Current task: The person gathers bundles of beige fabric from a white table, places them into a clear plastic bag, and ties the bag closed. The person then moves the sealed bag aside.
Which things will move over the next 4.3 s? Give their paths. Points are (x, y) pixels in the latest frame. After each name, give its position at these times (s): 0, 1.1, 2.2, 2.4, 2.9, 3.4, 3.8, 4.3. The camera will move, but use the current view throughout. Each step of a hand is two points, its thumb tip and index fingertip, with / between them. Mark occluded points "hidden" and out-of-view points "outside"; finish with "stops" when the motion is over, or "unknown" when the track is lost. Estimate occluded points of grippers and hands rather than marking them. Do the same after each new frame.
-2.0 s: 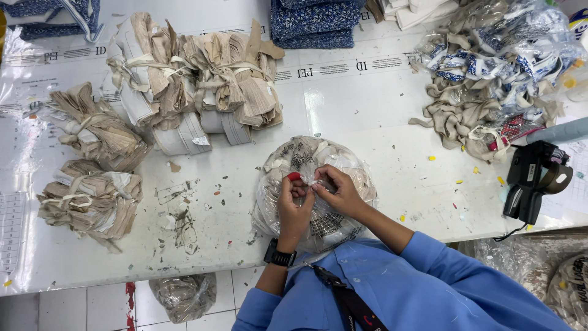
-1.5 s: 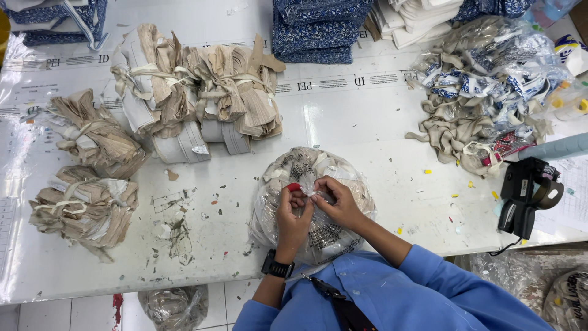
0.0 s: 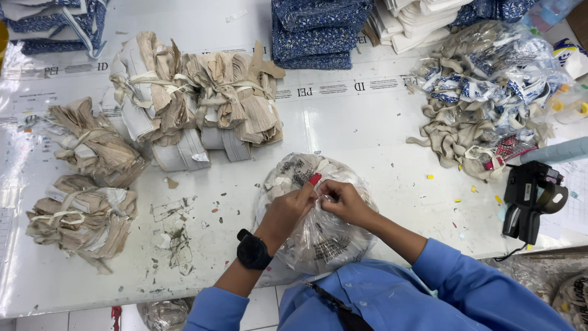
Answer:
left hand: (314, 208)/(314, 199) (309, 200)/(309, 188) (306, 201)/(301, 196) (302, 195)/(289, 187) (310, 200)/(305, 188) (316, 205)/(309, 192) (308, 207)/(303, 199) (306, 202)/(305, 198)
right hand: (320, 208)/(317, 202) (314, 200)/(316, 190) (315, 204)/(317, 200) (312, 194)/(316, 198) (315, 199)/(316, 193) stops

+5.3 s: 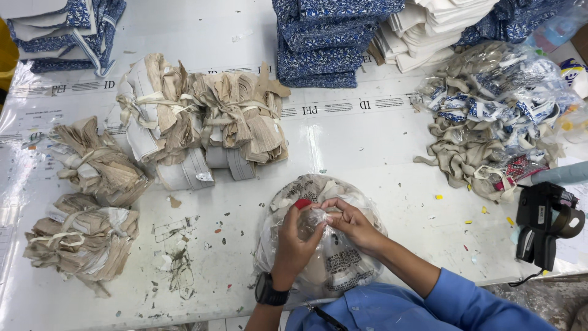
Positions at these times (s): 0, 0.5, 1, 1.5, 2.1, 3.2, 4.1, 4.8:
left hand: (325, 229)/(315, 215) (319, 214)/(302, 207) (324, 241)/(320, 224) (322, 232)/(316, 230) (328, 230)/(322, 229) (313, 225)/(310, 230) (311, 221)/(310, 226) (317, 220)/(315, 221)
right hand: (327, 225)/(319, 218) (319, 240)/(323, 224) (331, 249)/(334, 248) (327, 232)/(325, 225) (329, 235)/(329, 233) (317, 219)/(314, 222) (319, 224)/(319, 224) (325, 217)/(323, 222)

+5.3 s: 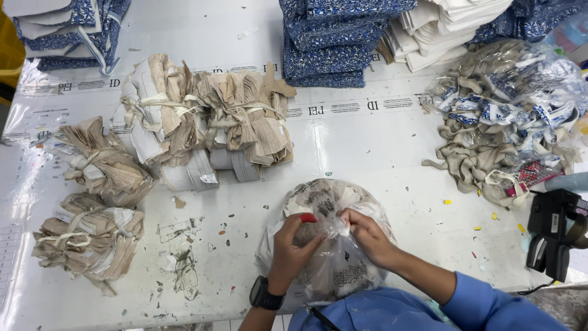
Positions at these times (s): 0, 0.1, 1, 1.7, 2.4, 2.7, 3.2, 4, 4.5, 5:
clear plastic bag of beige fabric: (328, 241) (325, 239) (340, 255) (344, 256) (330, 239) (328, 236) (327, 238) (325, 234) stops
left hand: (326, 240)/(318, 227) (327, 238)/(322, 225) (353, 238)/(339, 220) (363, 266)/(352, 248) (349, 245)/(339, 237) (346, 242)/(342, 243) (340, 232)/(340, 244) (345, 232)/(334, 237) (319, 242)/(333, 231) (336, 228)/(332, 221)
right hand: (349, 231)/(343, 241) (381, 261)/(380, 269) (366, 269)/(366, 267) (371, 260)/(366, 244) (354, 241)/(357, 237) (345, 238)/(347, 232) (343, 235)/(340, 244) (351, 226)/(343, 228) (339, 224)/(340, 226) (337, 225)/(338, 230)

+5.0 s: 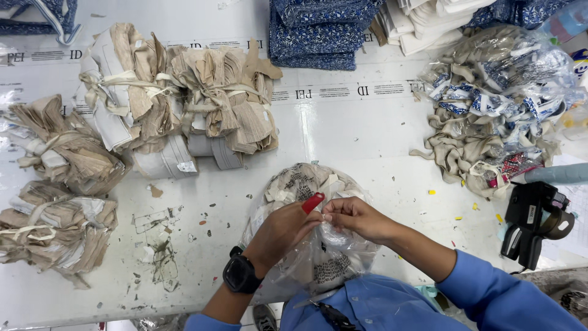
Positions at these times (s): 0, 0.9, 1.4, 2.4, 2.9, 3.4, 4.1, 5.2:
clear plastic bag of beige fabric: (311, 231) (315, 233) (311, 233) (310, 233) (309, 217) (317, 197) (315, 228) (319, 239)
left hand: (324, 228)/(320, 221) (306, 223)/(306, 209) (319, 225)/(316, 222) (302, 217)/(311, 204) (323, 213)/(336, 214) (330, 236)/(326, 229) (326, 204)/(308, 195) (295, 212)/(296, 208)
right hand: (325, 223)/(325, 228) (331, 220)/(328, 221) (325, 221)/(322, 215) (318, 229)/(330, 217) (349, 234)/(346, 236) unknown

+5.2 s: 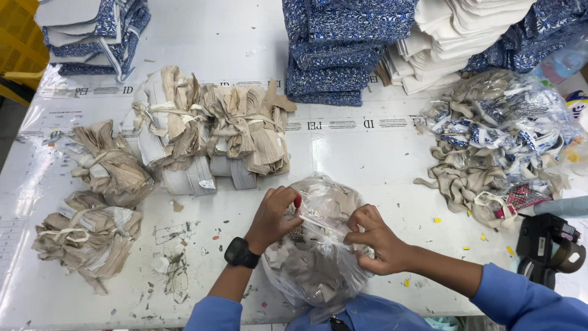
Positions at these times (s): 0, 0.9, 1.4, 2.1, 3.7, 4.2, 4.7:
clear plastic bag of beige fabric: (318, 243) (313, 244) (303, 246) (312, 240) (311, 213) (305, 217) (312, 227)
left hand: (298, 219)/(298, 214) (301, 201)/(294, 190) (264, 185)/(256, 178) (305, 223)/(305, 217) unknown
right hand: (353, 255)/(349, 254) (304, 227)/(306, 237) (315, 268)/(326, 270) (312, 233)/(312, 226) (349, 251)/(361, 258) (336, 249)/(342, 256) (352, 282)/(363, 281)

